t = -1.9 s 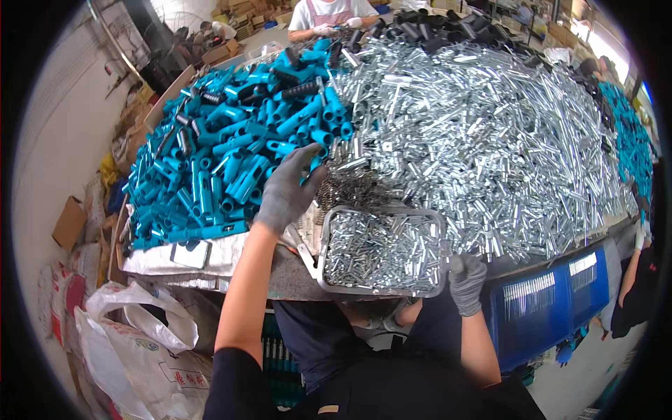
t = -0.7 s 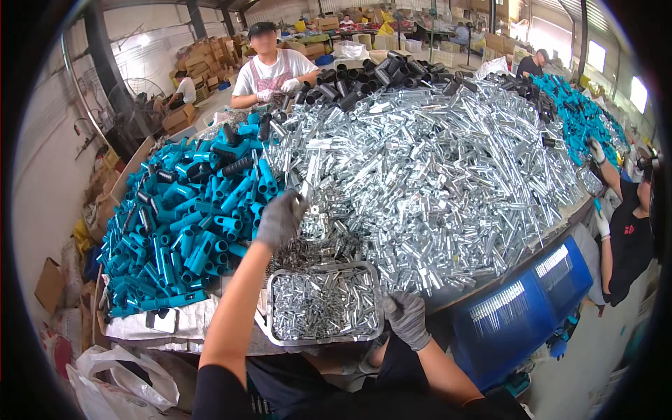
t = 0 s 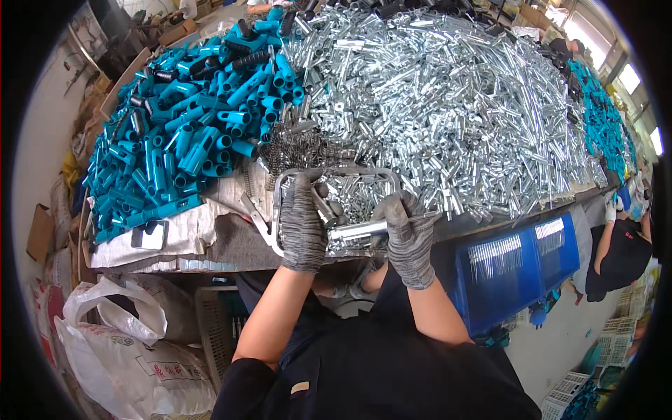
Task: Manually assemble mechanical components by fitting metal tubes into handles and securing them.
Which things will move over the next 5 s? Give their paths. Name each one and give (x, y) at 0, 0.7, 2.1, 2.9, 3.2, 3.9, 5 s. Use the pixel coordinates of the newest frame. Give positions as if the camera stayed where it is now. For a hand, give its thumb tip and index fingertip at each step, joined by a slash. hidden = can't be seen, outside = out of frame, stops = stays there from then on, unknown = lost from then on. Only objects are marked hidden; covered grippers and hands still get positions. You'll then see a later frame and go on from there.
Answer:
silver metal tube: (362, 229) (411, 210) (302, 223) (267, 222) (264, 220) (268, 217) (363, 268)
short silver metal fitting: hidden hidden hidden hidden (382, 112) (357, 155) (392, 256)
left hand: (302, 173)/(319, 172) (340, 227)/(332, 187) (295, 240)/(289, 223) (263, 230)/(269, 241) (262, 229)/(268, 234) (267, 229)/(273, 230) (374, 280)/(363, 258)
right hand: (390, 202)/(380, 216) (460, 181)/(431, 199) (345, 157)/(351, 144) (367, 123)/(369, 111) (374, 106)/(378, 101) (348, 155)/(359, 148) (379, 274)/(378, 251)

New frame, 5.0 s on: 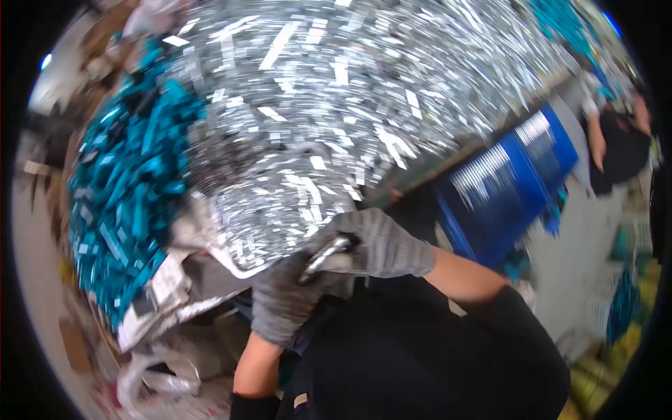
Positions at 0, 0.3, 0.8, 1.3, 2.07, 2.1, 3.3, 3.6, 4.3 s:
silver metal tube: (314, 267) (309, 260) (267, 229) (281, 228) (294, 249) (292, 251) (289, 244) (295, 246) (281, 250)
short silver metal fitting: (338, 245) (328, 241) (306, 225) (285, 209) (303, 225) (300, 227) (300, 220) (306, 223) (297, 225)
left hand: (334, 272)/(317, 252) (318, 265)/(305, 257) (278, 231)/(275, 229) (293, 234)/(283, 232) (312, 256)/(306, 247) (311, 259)/(302, 250) (279, 255)/(294, 259) (282, 261)/(301, 264) (283, 262)/(273, 244)
right hand: (329, 271)/(321, 245) (402, 263)/(384, 240) (458, 195)/(461, 194) (462, 192)/(464, 191) (336, 224)/(342, 225) (332, 226)/(339, 226) (312, 195)/(309, 197) (317, 200)/(311, 202) (310, 201)/(299, 204)

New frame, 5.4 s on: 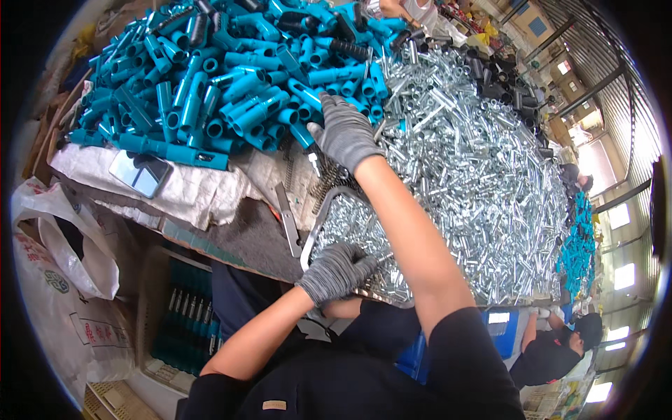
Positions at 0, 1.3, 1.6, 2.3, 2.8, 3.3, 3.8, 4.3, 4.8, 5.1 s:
silver metal tube: (376, 260) (401, 301) (387, 308) hidden hidden hidden hidden hidden hidden (372, 293)
teal slotted plastic sleeve: (310, 98) (435, 292) (425, 301) (382, 292) (360, 261) (373, 267) (374, 265) (379, 267) (387, 279) (399, 271)
left hand: (373, 260)/(362, 261) (394, 309)/(385, 304) (387, 302)/(378, 306) (385, 300)/(376, 294) (358, 279)/(346, 262) (370, 283)/(359, 272) (368, 287)/(359, 268) (374, 289)/(361, 277) (381, 301)/(370, 274) (378, 306)/(368, 288)
right hand: (312, 123)/(328, 92) (451, 283)/(442, 282) (446, 291)/(433, 286) (401, 280)/(387, 274) (381, 263)/(382, 253) (416, 251)/(411, 247) (426, 257)/(416, 253) (427, 261)/(423, 253) (403, 262)/(390, 256) (432, 245)/(421, 242)

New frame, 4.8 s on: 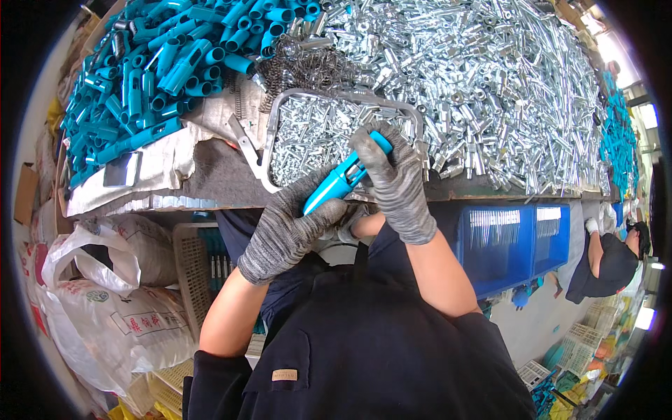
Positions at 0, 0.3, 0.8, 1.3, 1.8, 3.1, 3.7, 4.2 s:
silver metal tube: hidden (330, 197) (333, 194) (339, 194) (339, 189) (310, 219) hidden hidden
teal slotted plastic sleeve: (346, 174) (372, 162) (371, 208) (376, 210) (368, 206) (349, 179) (338, 193) (322, 158)
left hand: (343, 204)/(335, 175) (327, 210)/(336, 192) (330, 207)/(340, 186) (332, 209)/(341, 186) (331, 194)/(344, 204) (316, 192)/(326, 191) (332, 182)/(344, 194) (319, 179)/(319, 169)
right hand: (358, 148)/(351, 146) (403, 119)/(396, 121) (366, 162)/(363, 149) (373, 155)/(362, 152) (359, 165)/(354, 146) (376, 177)/(370, 132) (360, 175)/(349, 151) (391, 143)/(382, 133)

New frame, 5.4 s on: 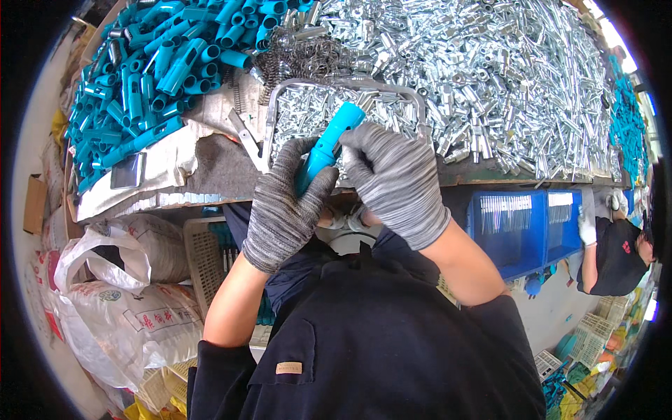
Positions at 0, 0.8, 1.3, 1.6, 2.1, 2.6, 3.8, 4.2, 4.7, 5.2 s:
silver metal tube: hidden (422, 197) (396, 214) (394, 212) (402, 218) (403, 210) hidden (456, 178) (457, 181) (458, 184)
teal slotted plastic sleeve: (330, 147) (445, 135) (379, 145) (383, 142) (390, 143) (400, 141) (456, 119) (474, 122) (454, 136) (461, 129)
black plastic collar: hidden hidden hidden hidden hidden hidden hidden hidden outside (378, 21)
left hand: (332, 172)/(318, 146) (342, 141)/(340, 127) (347, 131)/(351, 121) (367, 138)/(369, 126) (390, 143)/(383, 138) (339, 137)/(335, 127) (436, 188)/(426, 180) (423, 95)/(401, 82) outside (380, 2)/(378, 5)
right hand: (350, 156)/(348, 145) (469, 129)/(432, 124) (398, 139)/(375, 155) (401, 136)/(376, 151) (402, 151)/(376, 143) (418, 134)/(387, 128) (485, 121)/(444, 107) (493, 124)/(460, 114) (479, 142)/(435, 139) (479, 134)/(441, 134)

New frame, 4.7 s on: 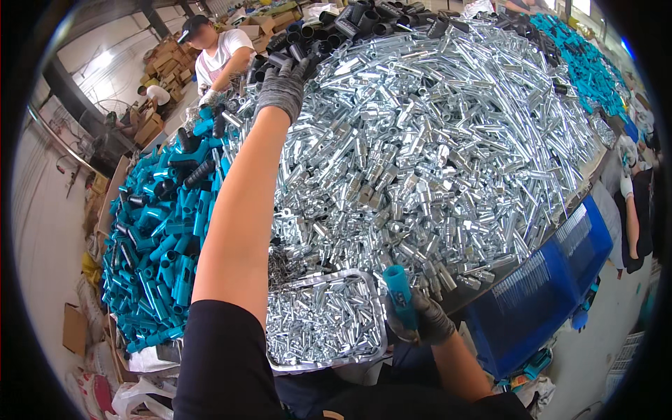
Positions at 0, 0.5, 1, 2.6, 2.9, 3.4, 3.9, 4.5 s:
teal slotted plastic sleeve: (400, 297) (406, 286) (346, 386) (356, 337) (359, 340) (347, 338) (359, 367) (352, 396)
black plastic collar: (297, 65) (280, 256) (316, 380) (347, 329) (351, 331) (336, 330) (347, 360) (337, 389)
teal and black pistol-grip handle: (128, 250) (128, 250) (128, 250) (128, 250) (132, 244) (216, 282) (268, 359) (283, 354)
left hand: (291, 88)/(304, 60) (275, 239)/(281, 229) (321, 366)/(314, 360) (201, 235)/(188, 218) (145, 244)/(130, 241) (207, 295)/(203, 265) (247, 366)/(256, 326) (273, 359)/(280, 321)
right hand: (422, 295)/(387, 302) (422, 286)/(392, 295) (334, 394)/(324, 383) (345, 340)/(354, 326) (349, 344)/(359, 331) (353, 346)/(333, 336) (346, 374)/(359, 341) (357, 384)/(328, 392)

